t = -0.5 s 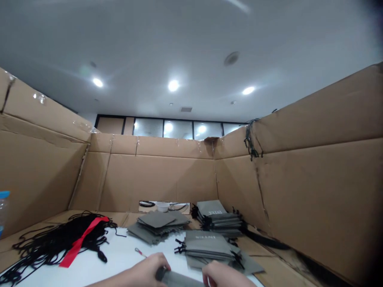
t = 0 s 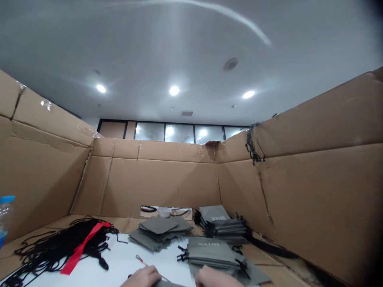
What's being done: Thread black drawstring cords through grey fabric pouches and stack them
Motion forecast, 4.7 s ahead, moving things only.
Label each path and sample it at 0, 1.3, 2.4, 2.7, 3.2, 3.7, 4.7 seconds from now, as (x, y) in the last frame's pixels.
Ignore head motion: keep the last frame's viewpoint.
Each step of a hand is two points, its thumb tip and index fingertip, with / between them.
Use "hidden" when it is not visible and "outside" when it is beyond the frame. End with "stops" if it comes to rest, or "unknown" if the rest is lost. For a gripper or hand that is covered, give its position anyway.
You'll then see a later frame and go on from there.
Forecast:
grey fabric pouch: (169, 285) outside (169, 285) outside outside outside outside
long red-tipped threading needle: (165, 279) (165, 278) (167, 271) (166, 269) (162, 264) (161, 269) (157, 262)
left hand: outside outside/(163, 285) outside/(163, 277) outside/(159, 276) outside/(157, 276) (141, 282)/(156, 280) (149, 283)/outside
right hand: outside outside (201, 285)/outside (196, 284)/(191, 282) (192, 270)/(192, 279) outside (172, 279)/(169, 271)

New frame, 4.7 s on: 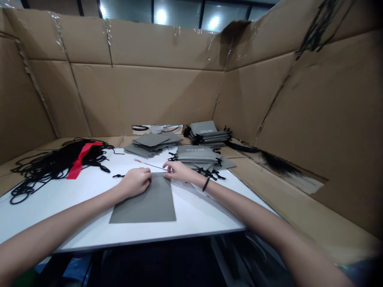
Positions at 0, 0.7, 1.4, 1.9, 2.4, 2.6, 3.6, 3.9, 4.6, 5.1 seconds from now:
grey fabric pouch: (148, 200) (131, 178) (143, 186) (148, 190) (146, 184) (146, 186) (144, 181) (145, 184) (144, 185) (148, 185)
black drawstring cord: (167, 176) (160, 195) (145, 165) (152, 166) (152, 167) (153, 168) (151, 171) (149, 171) (152, 173) (154, 169)
long red-tipped threading needle: (153, 166) (143, 161) hidden hidden hidden hidden hidden hidden hidden hidden
left hand: (147, 180)/(149, 183) (159, 185)/(167, 183) (150, 167)/(150, 168) (151, 168)/(150, 165) (146, 171)/(149, 168) (148, 168)/(150, 171) (150, 178)/(151, 181) (146, 178)/(147, 181) (150, 182)/(151, 182) (153, 182)/(152, 185)
right hand: (165, 175)/(163, 170) (161, 175)/(157, 176) (151, 173)/(152, 173) (154, 168)/(156, 174) (155, 168)/(154, 172) (156, 169)/(154, 173) (152, 170)/(153, 175) (153, 171)/(153, 174) (154, 169)/(154, 173) (156, 169)/(156, 171)

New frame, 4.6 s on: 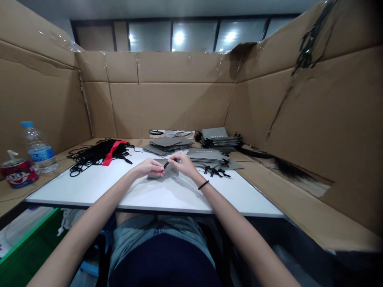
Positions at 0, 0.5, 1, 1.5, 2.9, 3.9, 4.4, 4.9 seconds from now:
grey fabric pouch: (160, 171) (163, 171) (164, 166) (164, 169) (163, 162) stops
black drawstring cord: (166, 165) (168, 163) (167, 157) (168, 159) (171, 166) (167, 170) (168, 168) (166, 173)
left hand: (165, 168)/(165, 170) (167, 167)/(166, 171) (169, 163)/(171, 161) (165, 164)/(168, 166) (165, 169)/(167, 168) (166, 173)/(165, 175) stops
right hand: (168, 160)/(168, 163) (170, 160)/(169, 162) (168, 161)/(166, 165) (167, 162)/(169, 167) (168, 170)/(172, 174) (169, 171)/(174, 174) (169, 170)/(176, 172) (168, 174)/(173, 177)

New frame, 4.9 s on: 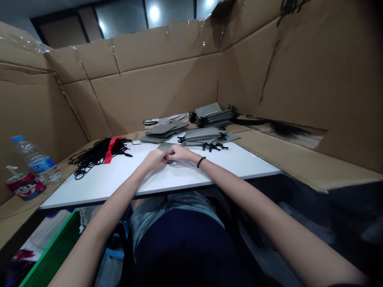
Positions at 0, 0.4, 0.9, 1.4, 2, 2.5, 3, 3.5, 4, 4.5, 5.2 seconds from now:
black drawstring cord: (166, 159) (167, 156) (167, 152) (167, 155) (168, 150) stops
left hand: (167, 160)/(166, 161) (166, 157)/(166, 158) (169, 156)/(167, 157) (165, 157)/(165, 159) (170, 151)/(170, 153) (170, 152)/(169, 153) (169, 152)/(167, 151) (168, 151)/(166, 150) (169, 153)/(167, 154) stops
right hand: (168, 158)/(173, 160) (167, 155)/(174, 158) (169, 152)/(173, 155) (168, 156)/(174, 158) (168, 149)/(175, 154) (168, 149)/(174, 154) (168, 150)/(169, 154) stops

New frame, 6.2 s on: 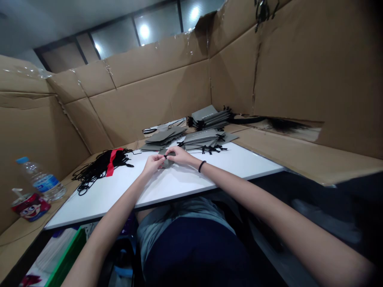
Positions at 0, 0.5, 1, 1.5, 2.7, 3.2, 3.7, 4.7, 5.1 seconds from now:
left hand: (168, 158)/(165, 159) (168, 157)/(166, 158) (168, 158)/(166, 161) (167, 157)/(165, 159) (166, 156)/(162, 163) (164, 152)/(162, 160) (163, 151)/(159, 159) (162, 164)/(164, 167) (162, 165)/(164, 169)
right hand: (168, 157)/(165, 157) (167, 157)/(167, 151) (168, 158)/(166, 154) (168, 159)/(164, 156) (168, 158)/(164, 157) (164, 157)/(164, 157) (167, 157)/(163, 156) (169, 160)/(167, 163) (169, 162)/(168, 165)

